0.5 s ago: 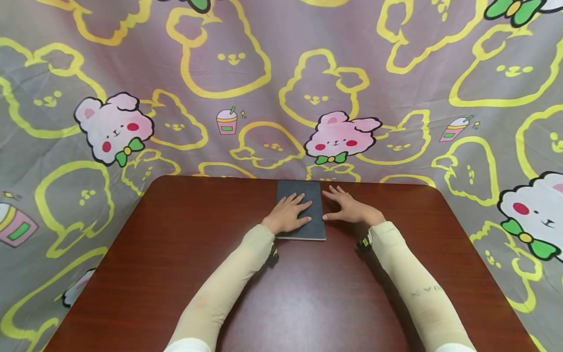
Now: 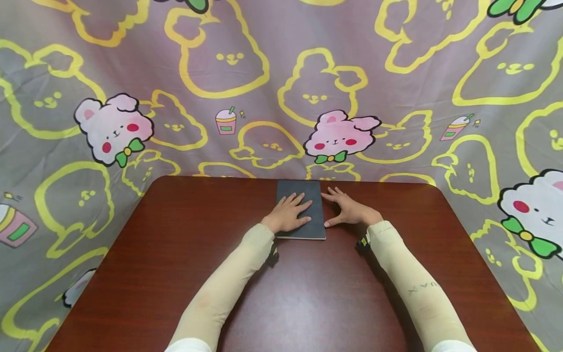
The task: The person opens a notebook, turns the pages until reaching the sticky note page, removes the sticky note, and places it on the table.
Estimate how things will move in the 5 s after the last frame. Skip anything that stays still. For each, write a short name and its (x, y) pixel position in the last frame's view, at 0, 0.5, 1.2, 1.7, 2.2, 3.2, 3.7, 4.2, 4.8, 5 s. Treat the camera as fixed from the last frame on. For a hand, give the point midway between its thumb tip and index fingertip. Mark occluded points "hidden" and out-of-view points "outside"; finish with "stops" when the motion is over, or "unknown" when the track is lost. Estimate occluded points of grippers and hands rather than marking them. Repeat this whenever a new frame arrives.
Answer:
dark gray notebook: (300, 209) (300, 209) (300, 208) (301, 207) (301, 206) (293, 208) (287, 207) (277, 207) stops
left hand: (312, 211) (312, 210) (307, 204) (313, 197) (314, 187) (290, 177) (261, 176) (238, 192) (267, 201) (269, 203)
right hand: (322, 209) (322, 207) (322, 204) (321, 196) (313, 188) (313, 206) (316, 211) stops

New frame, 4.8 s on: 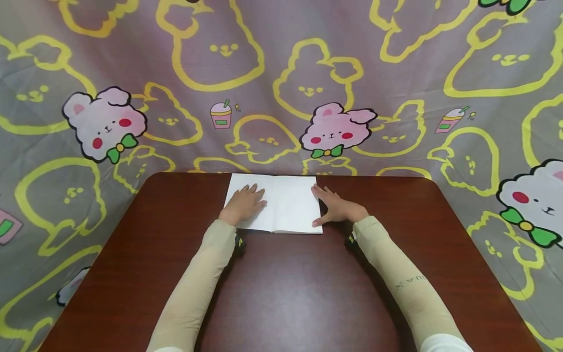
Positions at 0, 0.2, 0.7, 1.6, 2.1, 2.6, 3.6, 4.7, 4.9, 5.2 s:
left hand: (264, 196) (266, 198) (266, 200) (266, 200) (273, 205) (290, 219) (289, 228) (274, 223) (270, 222) (265, 215)

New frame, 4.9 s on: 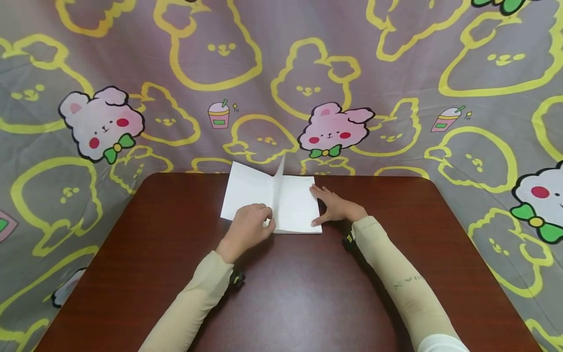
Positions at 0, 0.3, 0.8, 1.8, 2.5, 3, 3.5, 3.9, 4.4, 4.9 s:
left hand: (269, 221) (263, 214) (250, 201) (225, 220) (225, 230) (236, 215) (271, 198) stops

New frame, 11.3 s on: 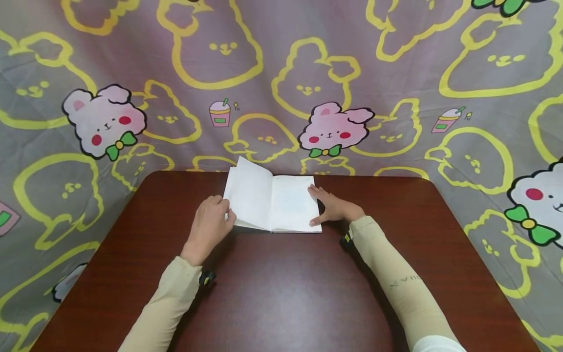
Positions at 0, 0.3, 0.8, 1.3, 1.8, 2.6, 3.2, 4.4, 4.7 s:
left hand: (225, 214) (220, 223) (221, 226) (238, 213) (269, 196) (267, 199) (267, 200) (275, 222) (278, 230)

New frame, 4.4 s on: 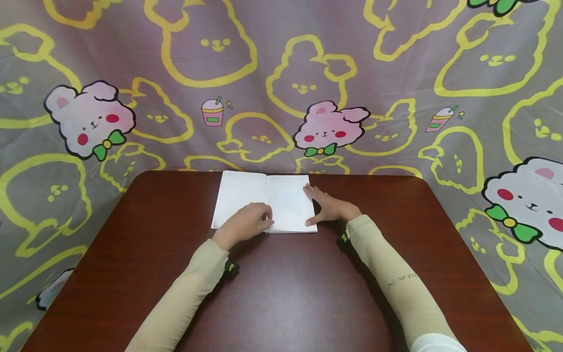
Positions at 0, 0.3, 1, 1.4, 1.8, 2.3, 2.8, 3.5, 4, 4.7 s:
left hand: (271, 223) (274, 230) (272, 227) (265, 226) (262, 225) (251, 203) (232, 203) (215, 225) (215, 231) (262, 203)

